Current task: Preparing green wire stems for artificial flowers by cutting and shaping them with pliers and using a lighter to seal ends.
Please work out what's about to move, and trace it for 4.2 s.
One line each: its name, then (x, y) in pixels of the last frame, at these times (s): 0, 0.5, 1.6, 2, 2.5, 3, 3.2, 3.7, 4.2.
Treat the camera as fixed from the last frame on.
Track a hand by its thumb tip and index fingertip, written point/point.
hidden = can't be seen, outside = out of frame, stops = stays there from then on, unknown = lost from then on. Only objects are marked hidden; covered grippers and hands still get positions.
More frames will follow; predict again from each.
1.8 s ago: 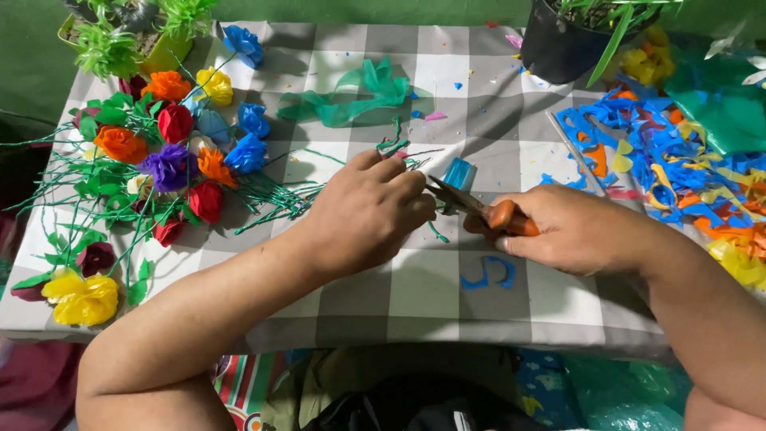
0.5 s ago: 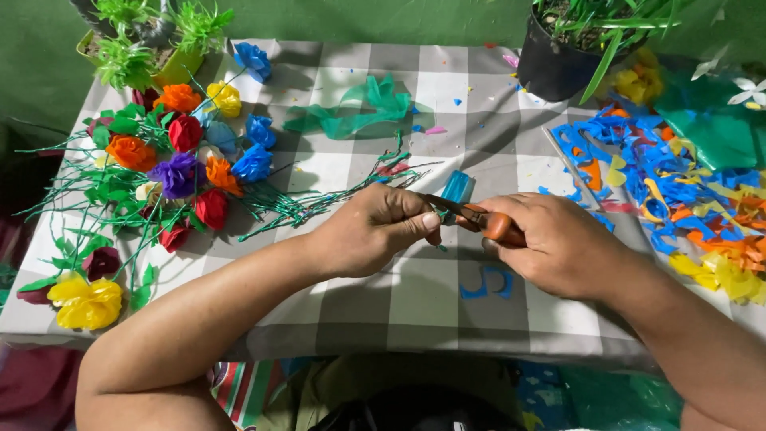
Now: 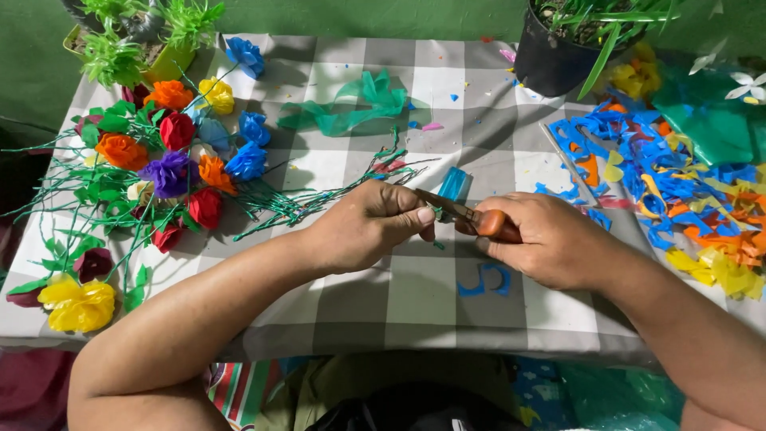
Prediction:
orange-handled pliers: (481, 220) (476, 214) (507, 221) (506, 224) (503, 219) (498, 219) (499, 223) (494, 223) (489, 222)
small bunch of green wire stems: (436, 212) (427, 193) (443, 235) (435, 217) (434, 206) (437, 211) (437, 212) (435, 211) (435, 206)
left hand: (433, 214)/(417, 247) (427, 202)/(431, 199) (445, 237)/(443, 238) (428, 225)/(429, 227) (430, 211)/(432, 222) (434, 216)/(431, 231) (437, 222)/(434, 235) (428, 216)/(430, 229) (430, 214)/(434, 223)
right hand: (488, 243)/(475, 234) (474, 246)/(464, 245) (504, 261)/(482, 261) (517, 253)/(487, 245) (508, 242)/(485, 234) (501, 243)/(503, 239) (502, 247)/(506, 243) (479, 243)/(495, 241) (480, 246)/(480, 232)

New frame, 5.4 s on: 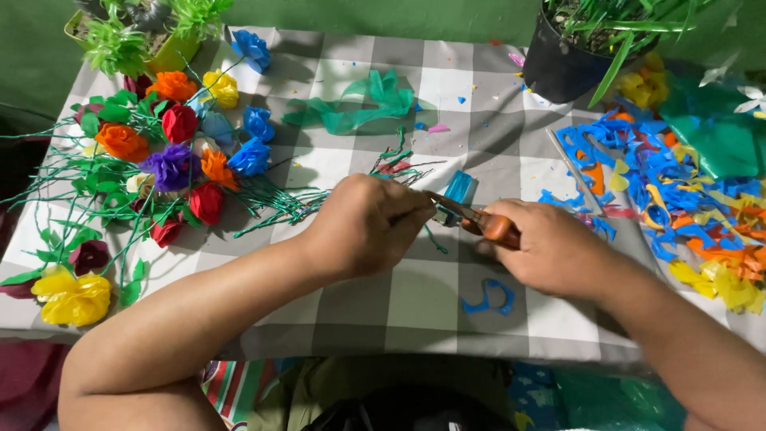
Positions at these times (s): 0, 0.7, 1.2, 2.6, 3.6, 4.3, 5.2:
orange-handled pliers: (485, 223) (531, 237) (526, 246) (486, 245) (476, 240) (479, 236) (488, 209)
small bunch of green wire stems: (433, 206) (437, 214) (437, 224) (420, 222) (418, 220) (417, 218) (332, 108)
left hand: (422, 211)/(431, 208) (436, 207)/(437, 214) (429, 205)/(434, 222) (395, 210)/(391, 230) (388, 221)/(374, 236) (385, 220)/(373, 234) (352, 144)/(352, 169)
right hand: (490, 249)/(486, 237) (520, 266)/(525, 269) (527, 272)/(535, 280) (500, 272)/(505, 271) (498, 263)/(506, 259) (496, 260)/(509, 257) (527, 224)/(510, 213)

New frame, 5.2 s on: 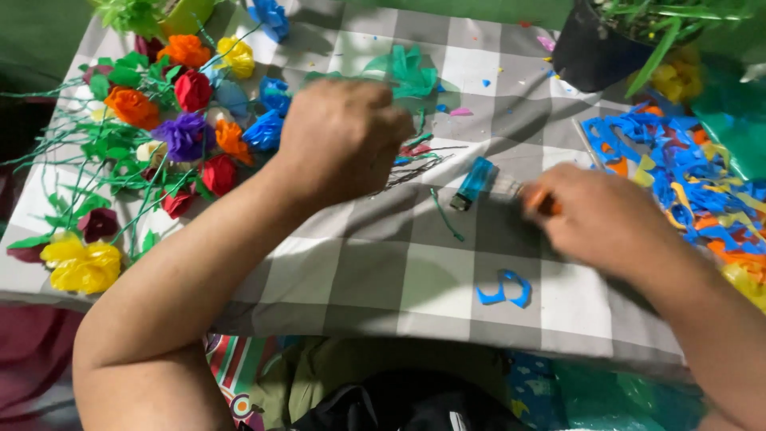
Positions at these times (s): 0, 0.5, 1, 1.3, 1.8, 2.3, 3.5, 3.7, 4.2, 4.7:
orange-handled pliers: (533, 198) (561, 142) stops
small bunch of green wire stems: (359, 81) (315, 84) (351, 110) (350, 98) (323, 77) (323, 57) (354, 44) (350, 41) (333, 29) (412, 226)
large bundle of green wire stems: (405, 162) (405, 162) (405, 162) (405, 162) (339, 179) (401, 142) (409, 142) (414, 143) (388, 147) (388, 147)
left hand: (377, 122)/(375, 149) (337, 110)/(363, 96) (405, 126)/(417, 105) (409, 105)/(415, 88) (376, 86)/(394, 67) (336, 47)/(359, 39) (318, 47)/(351, 23) (314, 34)/(352, 25) (303, 23)/(327, 13) (448, 235)/(457, 230)
right hand: (547, 216)/(530, 203) (540, 158)/(592, 133) (457, 159)/(454, 156) (465, 151)/(469, 150) (361, 151)/(372, 150) (313, 163)/(314, 148) (262, 174)/(258, 163) (288, 168)/(284, 175) (449, 127)/(445, 133) (433, 98)/(427, 94)

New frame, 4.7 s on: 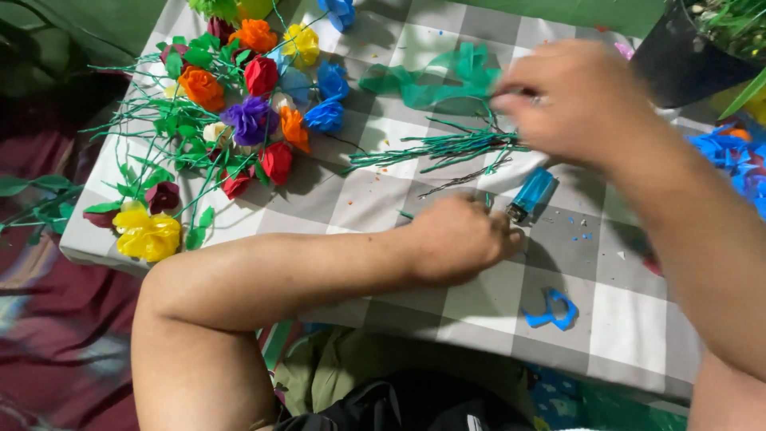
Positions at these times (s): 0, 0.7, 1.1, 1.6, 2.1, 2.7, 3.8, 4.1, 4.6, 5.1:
small yellow artificial flower: (300, 46) (300, 46) (300, 46) (300, 46) (300, 46) (291, 28) (503, 91) (429, 74) (307, 47) (307, 47)
blue artificial flower: (337, 12) (337, 12) (337, 12) (337, 12) (337, 12) hidden hidden outside (374, 63) (374, 63)
blue artificial flower: (332, 81) (332, 81) (332, 81) (332, 81) (341, 17) hidden (559, 104) (466, 97) (333, 88) (333, 88)
blue artificial flower: (323, 115) (307, 70) (316, 71) (316, 71) hidden hidden (540, 110) (410, 95) (337, 95) (337, 95)
left hand: (498, 243)/(508, 239) (489, 250)/(503, 244) (492, 251)/(516, 240) (486, 255)/(514, 244) (493, 255)/(514, 249) (492, 260)/(511, 254) (499, 260)/(514, 253) (489, 261)/(516, 253) (501, 269)/(509, 262) (505, 269)/(530, 254)
right hand: (503, 102)/(497, 96) (328, 142)/(336, 130) (407, 119)/(414, 120) (281, 130)/(262, 134) (310, 99)/(294, 102) (336, 51)/(289, 9) (469, 76)/(488, 84) (331, 53)/(356, 54) (533, 98)/(499, 85) (578, 101)/(565, 100)

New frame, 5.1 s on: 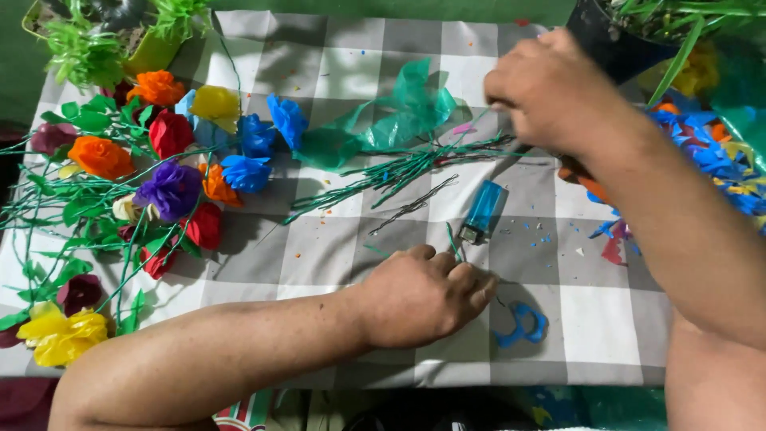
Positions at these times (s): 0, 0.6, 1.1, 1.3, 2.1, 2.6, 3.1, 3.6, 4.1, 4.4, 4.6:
small bunch of green wire stems: (431, 269) (433, 272) (432, 265) (442, 262) (473, 255) (510, 140) (481, 146) (490, 135) (490, 141) hidden hidden
translucent green plastic strip: (383, 120) (383, 120) (383, 120) (383, 120) (348, 104) (282, 70) (279, 83) (275, 98) stops
left hand: (469, 295)/(491, 275) (480, 295)/(480, 281) (463, 288)/(494, 268) (440, 225)/(436, 206) (265, 67)/(270, 55) (153, 32)/outside unknown
right hand: (510, 106)/(498, 106) (571, 118)/(561, 114) (518, 166)/(523, 161) (536, 156)/(555, 157) (509, 258)/(525, 258) (551, 161)/(554, 160) (523, 153)/(520, 145) (530, 140)/(532, 130) (537, 148)/(523, 135) (509, 184)/(483, 165) (480, 227)/(462, 220)

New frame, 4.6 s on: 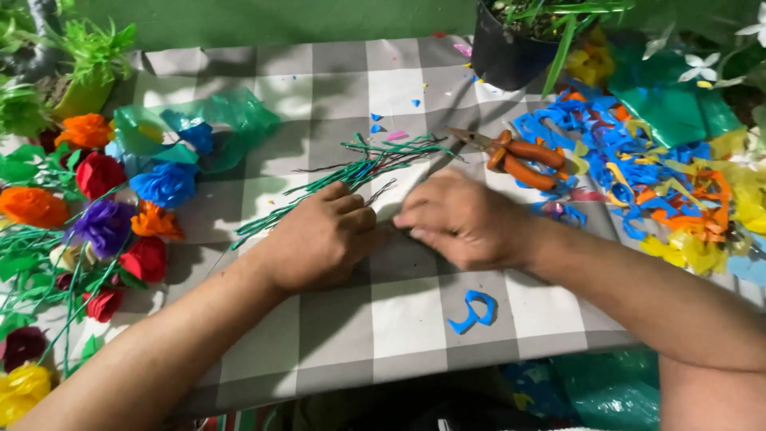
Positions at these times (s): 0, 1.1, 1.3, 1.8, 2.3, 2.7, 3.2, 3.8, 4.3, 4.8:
small bunch of green wire stems: hidden (414, 235) (410, 238) (428, 273) (433, 268) (360, 183) (381, 207) (387, 223) (407, 241) (394, 236)
left hand: (383, 244)/(367, 244) (374, 251)/(359, 241) (374, 254)/(367, 252) (391, 274)/(383, 276) (393, 263)/(388, 259) (349, 202)/(348, 197) (335, 197)/(340, 199) (344, 206)/(352, 202) (356, 219)/(356, 220) (360, 234)/(362, 228)
right hand: (412, 221)/(395, 217) (482, 181)/(483, 168) (447, 234)/(445, 227) (452, 158)/(459, 143) (475, 143)/(478, 144) (457, 162)/(458, 172) (439, 172)/(428, 176) (419, 199)/(428, 168) (417, 188)/(447, 201) (409, 242)/(428, 245)

